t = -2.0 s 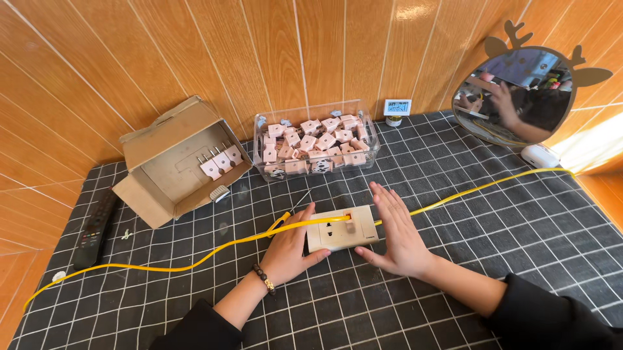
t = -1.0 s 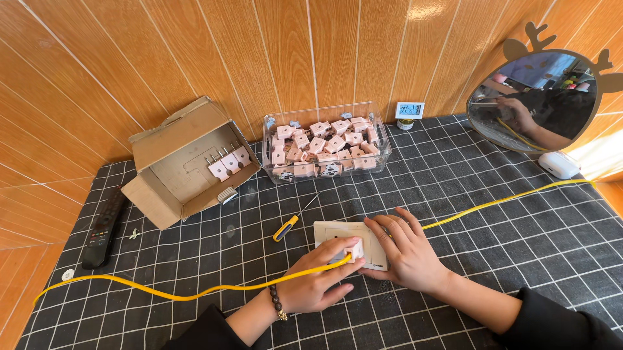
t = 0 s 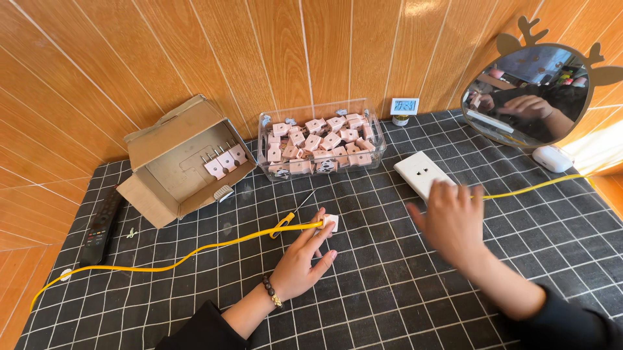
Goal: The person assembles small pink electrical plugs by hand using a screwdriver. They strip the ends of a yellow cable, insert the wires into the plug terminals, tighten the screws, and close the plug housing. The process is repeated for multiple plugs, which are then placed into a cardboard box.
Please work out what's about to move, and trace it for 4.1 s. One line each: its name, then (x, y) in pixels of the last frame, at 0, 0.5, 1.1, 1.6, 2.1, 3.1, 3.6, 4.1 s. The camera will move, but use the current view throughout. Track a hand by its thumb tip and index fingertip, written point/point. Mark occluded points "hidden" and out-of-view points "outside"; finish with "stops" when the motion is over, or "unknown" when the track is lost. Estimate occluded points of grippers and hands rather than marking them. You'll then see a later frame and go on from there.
yellow cable: (175, 265) (179, 265) (200, 263) (203, 269) (202, 260) (204, 263) (208, 273) (208, 271)
yellow-handled screwdriver: (290, 216) (290, 216) (290, 216) (296, 214) (310, 218) (320, 226) stops
pink plug housing body: (330, 223) (333, 217) (368, 211) (368, 218) (360, 205) (356, 209) (357, 210) (362, 208)
left hand: (334, 255)/(333, 222) (341, 265)/(340, 224) (324, 248)/(328, 236) (286, 216)/(294, 208) (308, 226)/(311, 213) (314, 233)/(328, 230) (310, 230)/(315, 221) (310, 233)/(319, 222)
right hand: (406, 210)/(436, 189) (361, 229)/(348, 233) (373, 205)/(362, 201) (370, 207)/(364, 208) (369, 197)/(354, 192) (362, 208)/(351, 197) (358, 212)/(356, 201) (361, 209)/(359, 198)

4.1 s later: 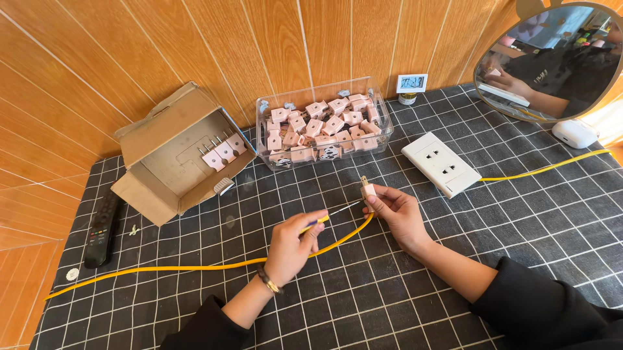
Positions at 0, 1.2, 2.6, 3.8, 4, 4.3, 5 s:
left hand: (316, 223)/(324, 212) (321, 223)/(327, 212) (322, 225)/(332, 214) (310, 216)/(315, 201) (301, 209)/(313, 208) (311, 215)/(318, 205) (316, 218)/(318, 201)

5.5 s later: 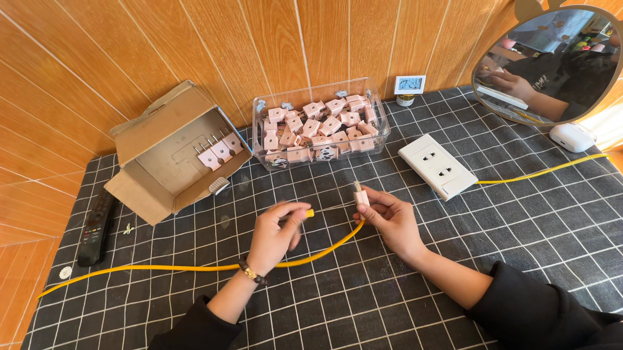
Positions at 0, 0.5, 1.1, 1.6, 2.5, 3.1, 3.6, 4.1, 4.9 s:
yellow-handled screwdriver: (310, 213) (308, 216) (310, 212) (309, 218) (312, 213) (311, 217) (311, 217) (328, 245) (322, 234)
pink plug housing body: (362, 200) (360, 202) (362, 199) (360, 200) (364, 197) (363, 198) (371, 195) (381, 198) (384, 187)
pink plug housing cover: hidden hidden hidden hidden hidden hidden (359, 196) (362, 202) (362, 183)
left hand: (301, 212)/(308, 206) (297, 208)/(306, 210) (303, 214)/(311, 203) (302, 210)/(310, 211) (309, 217)/(311, 201) (306, 213)/(311, 209) (301, 209)/(310, 213) (329, 248)/(327, 238) (318, 237)/(320, 230)
right hand: (358, 206)/(360, 187) (355, 209)/(358, 188) (356, 207)/(359, 189) (354, 208)/(357, 188) (357, 204)/(359, 185) (355, 205)/(358, 186) (355, 204)/(360, 183) (358, 198)/(359, 194) (376, 197)/(378, 161)

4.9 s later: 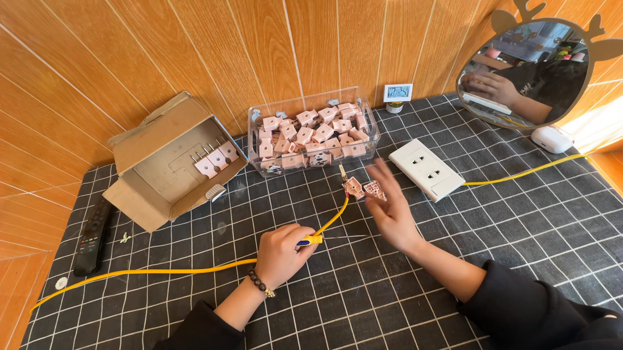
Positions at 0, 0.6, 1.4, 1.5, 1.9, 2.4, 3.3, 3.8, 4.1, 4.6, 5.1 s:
yellow-handled screwdriver: (317, 239) (323, 248) (317, 230) (314, 227) (309, 224) (308, 223) (310, 223) (305, 225) (309, 222) (308, 225) (319, 248)
pink plug housing body: (376, 192) (390, 186) stops
pink plug housing cover: (354, 188) (371, 174) stops
metal plug prong: (343, 175) (355, 186) (354, 194) (354, 197) (353, 200) (353, 200) (356, 200) (354, 199) (355, 198) (353, 197) (354, 193)
left hand: (314, 242)/(315, 235) (318, 249)/(320, 242) (322, 239)/(318, 226) (317, 233)/(315, 221) (310, 227)/(311, 218) (307, 227)/(310, 219) (302, 224)/(310, 218) (297, 218)/(306, 218) (303, 221)/(308, 215) (303, 223)/(309, 218) (320, 250)/(320, 243)
right hand: (368, 201)/(368, 166) (373, 186)/(362, 174) (359, 193)/(359, 189) (359, 194)/(358, 190) (358, 199)/(356, 194) (359, 200)/(357, 196) (358, 204)/(358, 200) (356, 205)/(356, 202) (357, 205)/(356, 202) (356, 202)/(356, 198) (363, 194)/(364, 190)

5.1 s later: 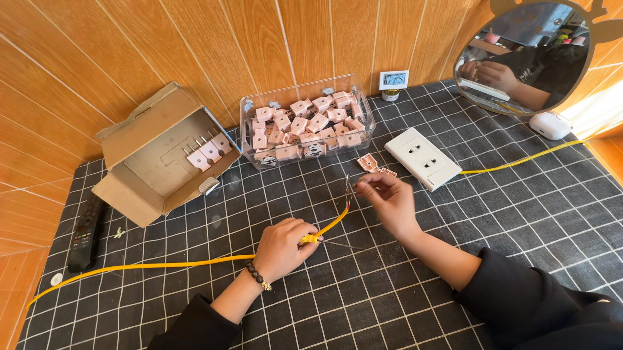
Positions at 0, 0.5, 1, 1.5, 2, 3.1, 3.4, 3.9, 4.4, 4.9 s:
yellow cable: (194, 263) (192, 265) (193, 263) (195, 264) (196, 264) (194, 262) (193, 263) (198, 258) (171, 250) (174, 250)
yellow-handled screwdriver: (314, 239) (318, 245) (316, 233) (306, 216) (306, 215) (302, 218) (303, 219) (319, 238) (298, 214) (327, 256)
metal plug prong: hidden (350, 202) (354, 198) (356, 196) (355, 198) (353, 198) (352, 196) (357, 195) (355, 191) (334, 247)
left hand: (316, 241)/(316, 234) (315, 247)/(318, 238) (322, 241)/(323, 220) (302, 218)/(308, 211) (298, 218)/(309, 218) (298, 214)/(302, 209) (298, 212)/(304, 213) (317, 241)/(316, 233) (296, 222)/(295, 209) (322, 245)/(330, 241)
right hand: (359, 185)/(359, 180) (352, 190)/(346, 190) (354, 189)/(348, 188) (356, 190)/(352, 192) (352, 193)/(350, 197) (351, 195)/(350, 198) (351, 196)/(350, 198) (359, 186)/(353, 190) (356, 190)/(352, 192) (330, 247)/(326, 242)

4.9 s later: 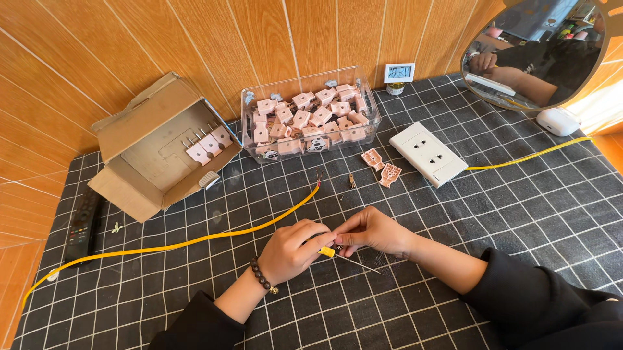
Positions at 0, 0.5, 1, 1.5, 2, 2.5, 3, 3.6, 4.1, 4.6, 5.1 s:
yellow-handled screwdriver: (330, 253) (328, 251) (326, 243) (322, 243) (324, 246) (326, 247) (312, 224) stops
pink plug housing body: (389, 174) (388, 175) (368, 191) (343, 226) (339, 233) (343, 233) (347, 210) (362, 192) (366, 196) stops
metal plug prong: (337, 243) (337, 243) (335, 235) (333, 232) (334, 232) (336, 231) (339, 204) (356, 190) stops
left hand: (325, 241)/(334, 237) (321, 241)/(327, 239) (317, 234)/(324, 233) (320, 234)/(325, 233) (321, 235)/(327, 233) (321, 235)/(327, 234) (316, 227)/(318, 211) (316, 225)/(313, 216) (320, 228)/(314, 222) (318, 225)/(321, 221) (314, 223)/(315, 212)
right hand: (333, 244)/(329, 238) (370, 195)/(383, 171) (360, 202)/(378, 185) (336, 229)/(332, 215) (333, 246)/(326, 239) (331, 244)/(326, 242) (342, 214)/(334, 213) (355, 196)/(351, 185) (360, 199)/(358, 184) (361, 200)/(358, 185) (357, 202)/(355, 187)

